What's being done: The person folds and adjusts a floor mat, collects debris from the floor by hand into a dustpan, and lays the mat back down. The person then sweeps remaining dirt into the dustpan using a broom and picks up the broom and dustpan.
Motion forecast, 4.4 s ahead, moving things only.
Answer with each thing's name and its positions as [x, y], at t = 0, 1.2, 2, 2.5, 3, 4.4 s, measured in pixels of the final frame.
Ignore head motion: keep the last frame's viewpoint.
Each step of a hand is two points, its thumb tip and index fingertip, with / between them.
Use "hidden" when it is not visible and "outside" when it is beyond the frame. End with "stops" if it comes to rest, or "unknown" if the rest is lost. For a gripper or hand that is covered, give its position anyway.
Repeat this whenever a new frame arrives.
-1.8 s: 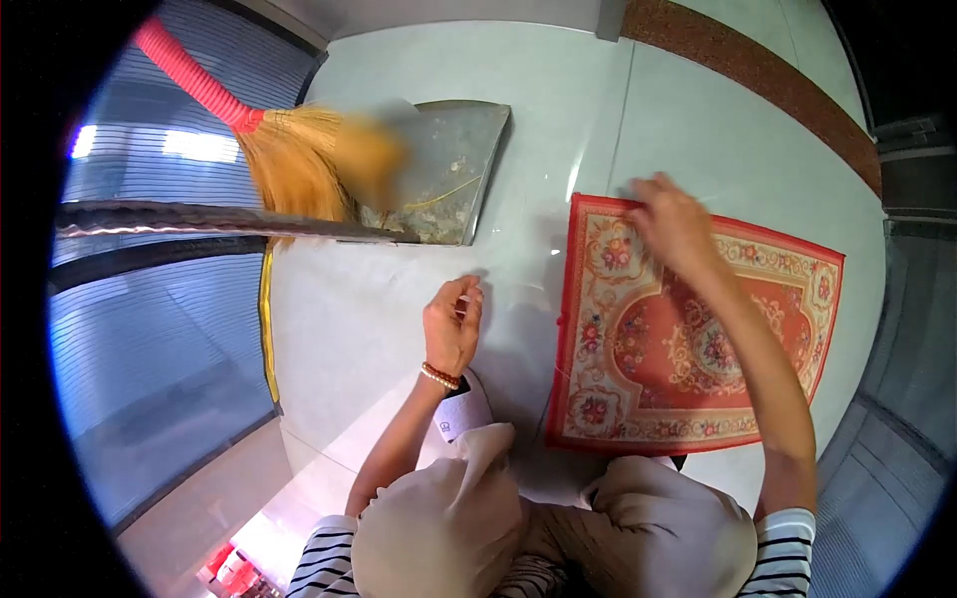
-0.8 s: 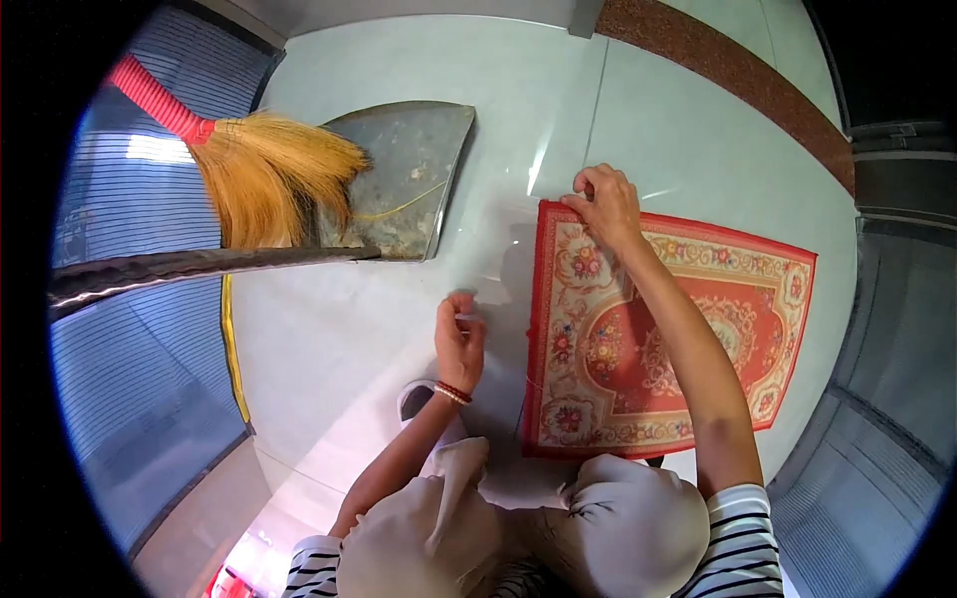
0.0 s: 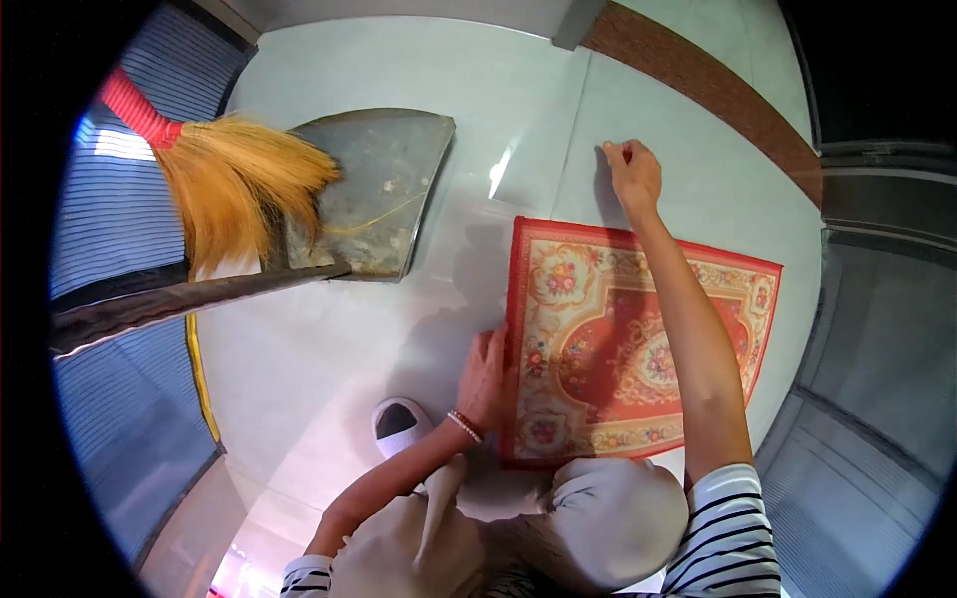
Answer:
red floral floor mat: [643, 347] [671, 351] [708, 335] [653, 362] [645, 362] [669, 353]
left hand: [514, 362]/[506, 326] [569, 378]/[567, 363] [601, 421]/[599, 404] [589, 407]/[598, 381] [590, 423]/[598, 385] [542, 392]/[530, 343]
right hand: [596, 148]/[617, 157] [637, 135]/[685, 130] [525, 162]/[564, 138] [559, 165]/[561, 142] [496, 166]/[491, 145] [473, 247]/[478, 253]

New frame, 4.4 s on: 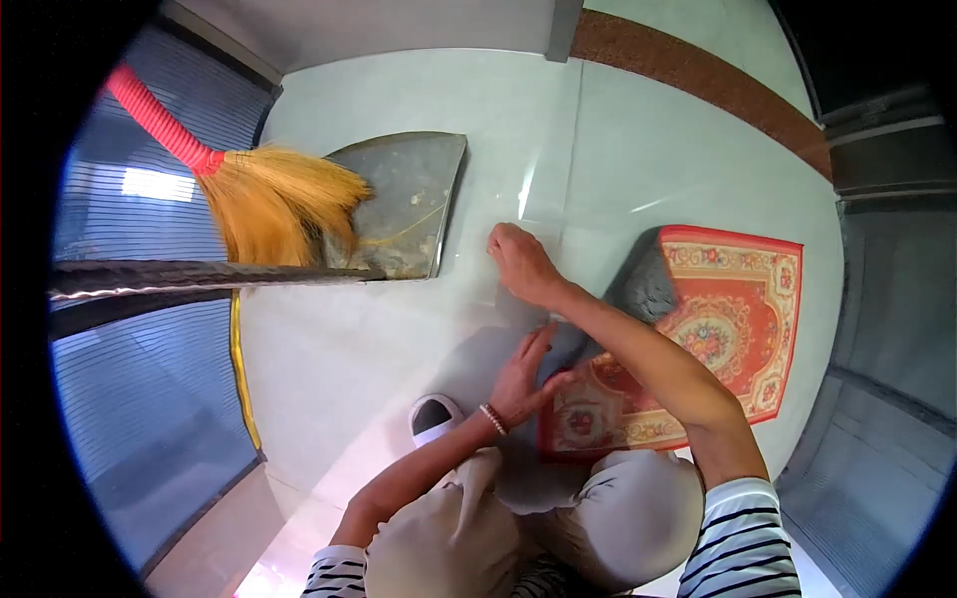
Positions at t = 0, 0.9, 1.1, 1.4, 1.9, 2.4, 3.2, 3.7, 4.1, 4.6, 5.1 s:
red floral floor mat: [691, 332] [650, 357] [649, 348] [666, 340] [674, 339] [671, 344] [680, 352] [705, 353] [705, 358] [710, 359] [718, 353]
left hand: [566, 374]/[553, 328] [591, 379]/[597, 341] [597, 381]/[604, 344] [605, 397]/[613, 351] [601, 392]/[604, 345] [591, 394]/[600, 354] [607, 397]/[623, 357] [584, 302]/[590, 277] [540, 256]/[539, 253] [603, 255]/[627, 226] [685, 313]/[725, 287]
right hand: [493, 243]/[498, 249] [358, 195]/[326, 179] [473, 190]/[461, 161] [468, 300]/[487, 245] [475, 274]/[475, 271] [469, 221]/[469, 218] [674, 257]/[695, 227] [709, 367]/[706, 357] [706, 398]/[706, 390] [703, 411]/[704, 405] [698, 427]/[694, 415]

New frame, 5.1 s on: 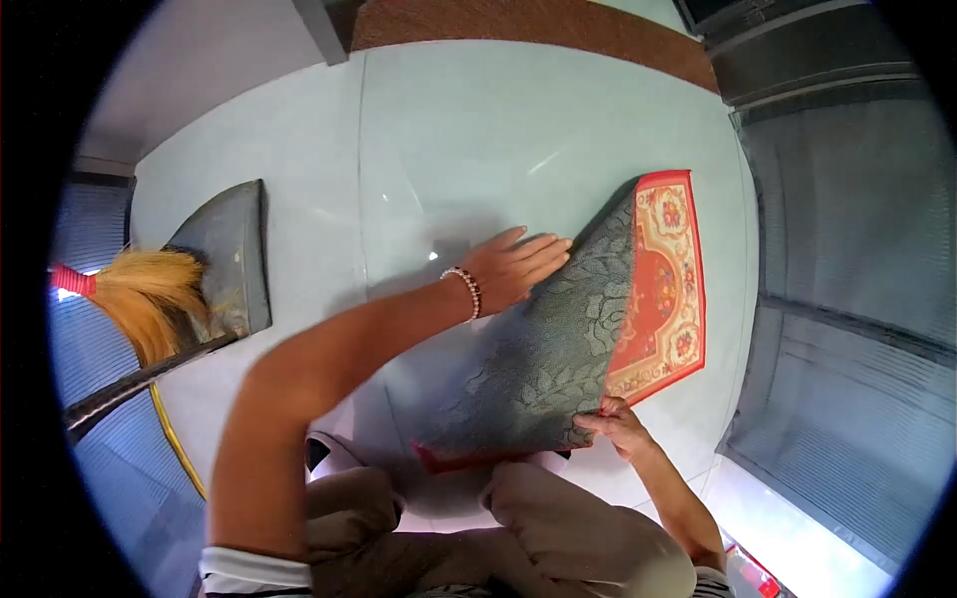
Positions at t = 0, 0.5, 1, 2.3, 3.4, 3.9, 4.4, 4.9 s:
red floral floor mat: [586, 329] [592, 334] [613, 334] [626, 307] [593, 325] [560, 316] [582, 319] [598, 290]
left hand: [524, 297]/[564, 255] [370, 177]/[344, 135] [652, 301]/[636, 222] [678, 210]/[651, 207] [468, 352]/[478, 300] [421, 306]/[436, 274] [495, 413]/[511, 342] [536, 393]/[563, 322]
right hand: [577, 420]/[572, 407] [573, 427]/[568, 408] [558, 446]/[556, 422] [546, 445]/[544, 418] [612, 334]/[585, 324] [681, 331]/[700, 325] [692, 332]/[706, 326] [697, 313]/[711, 319]

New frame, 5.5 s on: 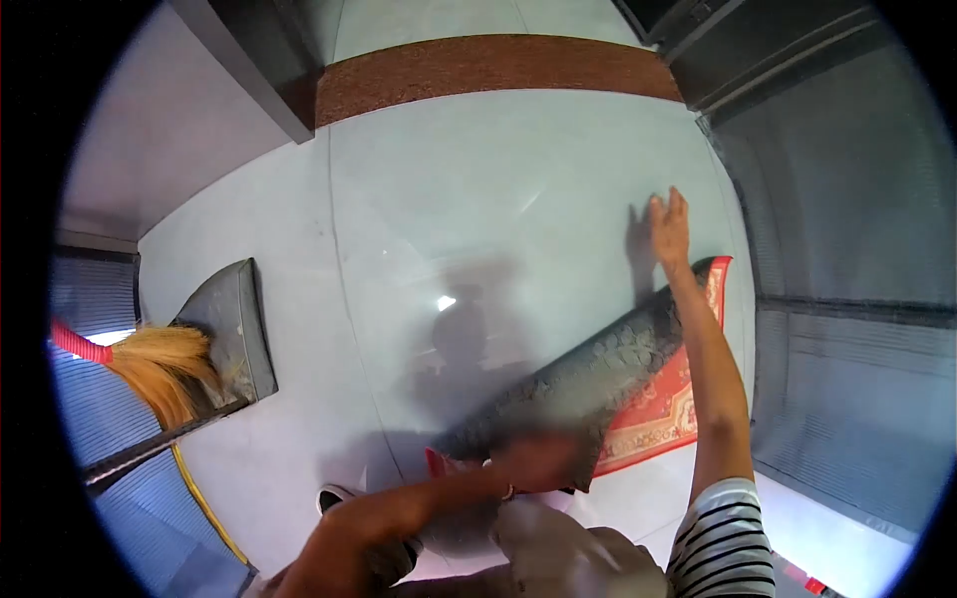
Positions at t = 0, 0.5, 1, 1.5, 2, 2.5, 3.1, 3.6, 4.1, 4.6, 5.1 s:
red floral floor mat: [606, 396] [605, 399] [624, 391] [597, 396] [618, 388] [608, 393] [583, 402] [583, 406] [608, 386] [617, 387] [598, 366]
left hand: [557, 461]/[580, 439] [550, 466]/[569, 440] [528, 448]/[519, 451] [549, 461]/[566, 440] [550, 463]/[564, 441] [549, 456]/[570, 429] [551, 462]/[569, 432] [555, 468]/[560, 439] [552, 464]/[565, 444] [551, 468]/[562, 445] [547, 385]/[557, 345]
right hand: [653, 199]/[673, 188] [625, 163]/[649, 150] [285, 347]/[283, 295] [594, 203]/[621, 186] [319, 354]/[316, 300] [694, 200]/[717, 204] [414, 165]/[432, 122] [392, 254]/[403, 205] [291, 339]/[287, 284] [275, 338]/[272, 298] [719, 346]/[753, 338]

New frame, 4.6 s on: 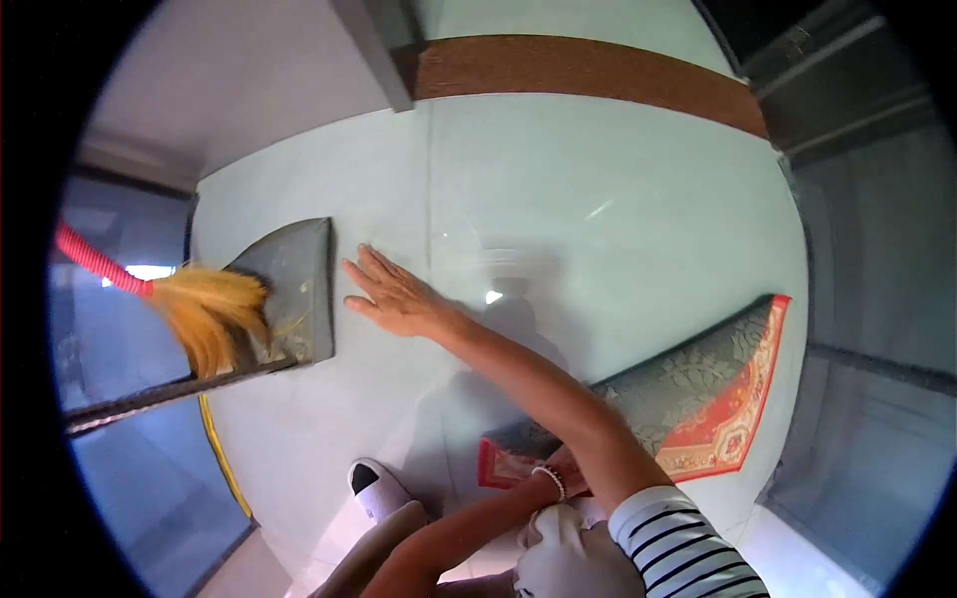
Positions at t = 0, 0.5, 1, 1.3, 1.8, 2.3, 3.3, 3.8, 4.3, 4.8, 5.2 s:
red floral floor mat: [670, 407] [654, 383] [645, 367] [655, 274] [668, 252] [664, 264] [648, 239] stops
left hand: [598, 475]/[612, 454] [630, 388]/[644, 352] [557, 282]/[553, 284] [549, 160]/[539, 168] [515, 224]/[488, 185] [516, 264]/[505, 210] [322, 475]/[324, 452] [245, 425]/[242, 419] [331, 454]/[330, 446] [345, 460]/[349, 453] [331, 435]/[336, 427]
right hand: [353, 301]/[354, 261] [767, 382]/[799, 379] [759, 407]/[760, 405] [792, 309]/[790, 312] [738, 328]/[752, 317] [653, 419]/[664, 408] [413, 373]/[427, 324] [426, 324]/[406, 298] [362, 346]/[354, 284] [357, 379]/[344, 336] [372, 379]/[365, 369]

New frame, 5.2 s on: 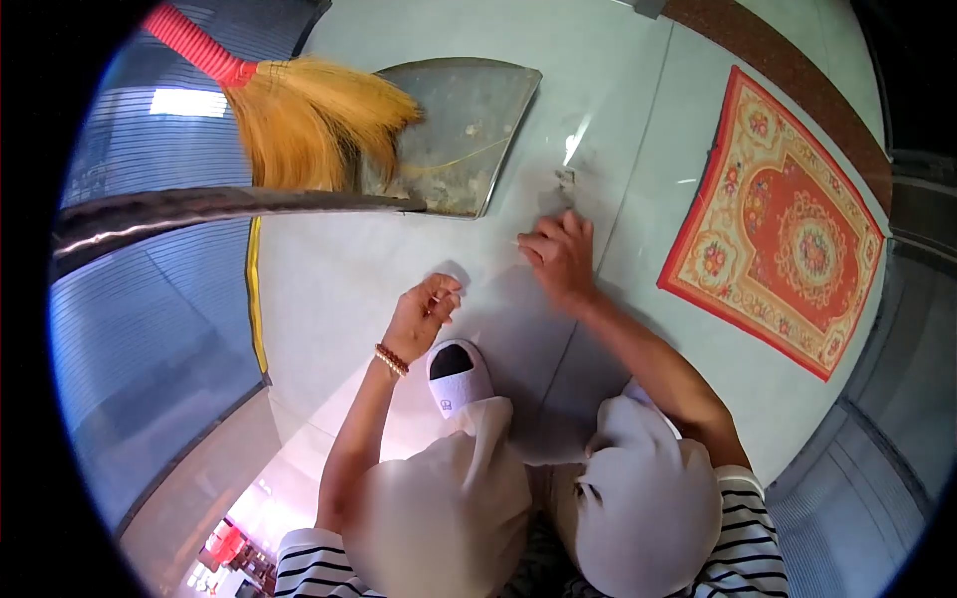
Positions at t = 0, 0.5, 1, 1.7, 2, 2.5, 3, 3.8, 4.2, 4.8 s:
left hand: [452, 300]/[458, 291] [452, 315]/[458, 307] [455, 309]/[462, 304] [486, 289]/[492, 283] [485, 295]/[491, 289] [474, 303]/[481, 297] [470, 304]/[475, 298] [430, 290]/[435, 304] [208, 134]/[197, 131] [191, 12]/[184, 27]
right hand: [526, 250]/[525, 237] [551, 218]/[549, 210] [470, 111]/[452, 98] [562, 223]/[557, 204] [560, 215]/[556, 211] [565, 172]/[573, 167] [259, 67]/[295, 53] [442, 148]/[428, 155] [426, 168]/[438, 166] [484, 210]/[463, 195]

